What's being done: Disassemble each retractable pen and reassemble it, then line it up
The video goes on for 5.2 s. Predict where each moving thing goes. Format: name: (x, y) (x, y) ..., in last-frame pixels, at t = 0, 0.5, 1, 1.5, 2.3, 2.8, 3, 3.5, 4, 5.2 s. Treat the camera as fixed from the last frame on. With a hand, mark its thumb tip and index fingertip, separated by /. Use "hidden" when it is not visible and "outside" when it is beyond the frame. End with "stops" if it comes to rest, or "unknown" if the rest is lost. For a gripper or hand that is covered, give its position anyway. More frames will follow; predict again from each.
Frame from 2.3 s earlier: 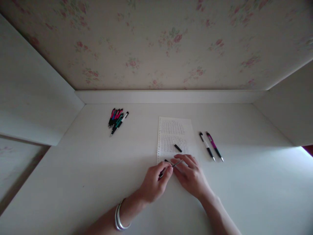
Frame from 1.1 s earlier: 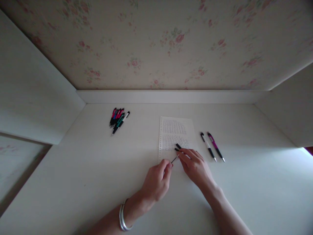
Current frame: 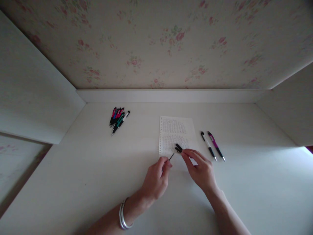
white pen barrel with black clip: hidden hidden hidden hidden hidden (165, 168) (166, 170) (169, 166) (167, 156) (159, 150)
thin ink refill: (172, 157) (173, 158) (166, 152) (168, 154) (172, 147) stops
left hand: (169, 162)/(171, 166) (170, 162)/(172, 168) (164, 157)/(165, 163) (167, 158)/(169, 162) (165, 160)/(170, 160) (171, 168)/(169, 158) (172, 169)/(172, 166) (168, 170)/(166, 165) (163, 161)/(161, 164) (162, 159)/(162, 160)
right hand: (184, 155)/(181, 153) (180, 159)/(175, 151) (171, 152)/(168, 151) (172, 165)/(165, 156) (174, 146)/(170, 145) (171, 164)/(168, 164) (172, 166)/(170, 166) (179, 164)/(176, 163) (187, 153)/(186, 150) (195, 157)/(194, 158)

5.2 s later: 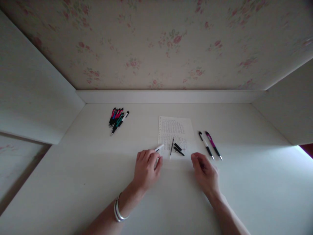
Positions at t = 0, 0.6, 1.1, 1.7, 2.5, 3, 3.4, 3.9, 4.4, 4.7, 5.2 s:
white pen barrel with black clip: (158, 149) (157, 149) (157, 149) (157, 149) (157, 149) (158, 148) (158, 148) (163, 156) (169, 160) (169, 161) (171, 163)
left hand: (161, 158)/(161, 159) (171, 177)/(171, 180) (171, 177)/(171, 180) (171, 177)/(171, 179) (171, 172)/(169, 180) (153, 150)/(153, 145) (156, 153)/(158, 147) (161, 159)/(163, 156) (165, 163)/(167, 161) (165, 164)/(167, 161) (167, 166)/(169, 164)
right hand: (193, 156)/(192, 157) (171, 168)/(174, 178) (171, 168)/(175, 178) (171, 168)/(174, 177) (181, 164)/(181, 172) (190, 150)/(187, 146) (187, 151)/(184, 149) (188, 153)/(188, 149) (181, 160)/(179, 159) (178, 162)/(176, 163) (177, 166)/(178, 168)

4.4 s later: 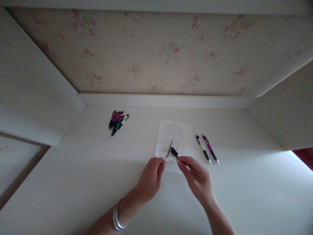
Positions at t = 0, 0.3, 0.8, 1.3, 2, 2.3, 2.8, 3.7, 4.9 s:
thin ink refill: (170, 149) (170, 149) (170, 149) (170, 149) (170, 149) (169, 151) hidden hidden (183, 156)
right hand: (179, 163)/(177, 161) (176, 165)/(174, 166) (175, 169)/(176, 170) (174, 169)/(171, 165) (176, 144)/(175, 146) (172, 141)/(174, 145) (172, 142)/(174, 145) (175, 140)/(175, 142) (191, 153)/(191, 152)

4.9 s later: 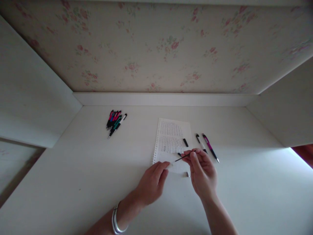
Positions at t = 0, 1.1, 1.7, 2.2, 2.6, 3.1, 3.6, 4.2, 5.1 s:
thin ink refill: (183, 157) (176, 161) (172, 164) (168, 164) (166, 162) stops
left hand: (166, 172)/(170, 165) (166, 171)/(171, 164) (167, 171)/(171, 167) (164, 168)/(166, 171) (163, 168)/(165, 169) stops
right hand: (192, 153)/(192, 152) (180, 160)/(180, 158) (175, 164)/(175, 161) (172, 164)/(169, 158) (169, 149)/(166, 144) (168, 148)/(167, 148) (174, 157)/(175, 152) (170, 160)/(171, 154) (184, 154)/(180, 153)

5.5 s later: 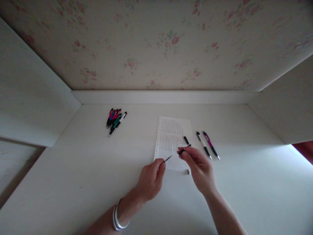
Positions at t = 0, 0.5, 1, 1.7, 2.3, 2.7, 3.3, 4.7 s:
narrow black pen tube: (184, 149) (179, 151) (172, 157) (169, 161) (169, 163) (171, 160) (168, 163) (167, 160)
right hand: (184, 153)/(182, 150) (179, 154)/(186, 147) (171, 160)/(170, 154) (168, 163)/(167, 162) (167, 163)/(167, 161) (170, 162)/(173, 152) (170, 163)/(172, 152) (189, 163)/(188, 160)

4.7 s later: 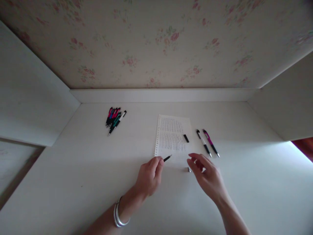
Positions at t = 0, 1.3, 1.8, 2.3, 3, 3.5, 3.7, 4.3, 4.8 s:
black rubber grip sleeve: (186, 138) (185, 153) (178, 153) (174, 154) (166, 158) (167, 158) (168, 160) (167, 160) (166, 162)
silver pen tip cone: (188, 170) (188, 170) (188, 170) (188, 170) (188, 170) (182, 165) (180, 163) (172, 157) hidden
left hand: (161, 162)/(164, 163) (164, 163)/(166, 162) (165, 165)/(167, 164) (165, 164)/(166, 162) (163, 162)/(165, 160) (164, 163)/(166, 162) (165, 164)/(166, 163) stops
right hand: (189, 161)/(188, 158) (189, 151)/(185, 149) (180, 153)/(177, 149) (174, 154)/(173, 151) (186, 166)/(185, 160) (191, 171)/(186, 165) (186, 164)/(182, 157) (173, 158)/(172, 153) (170, 161)/(173, 160)

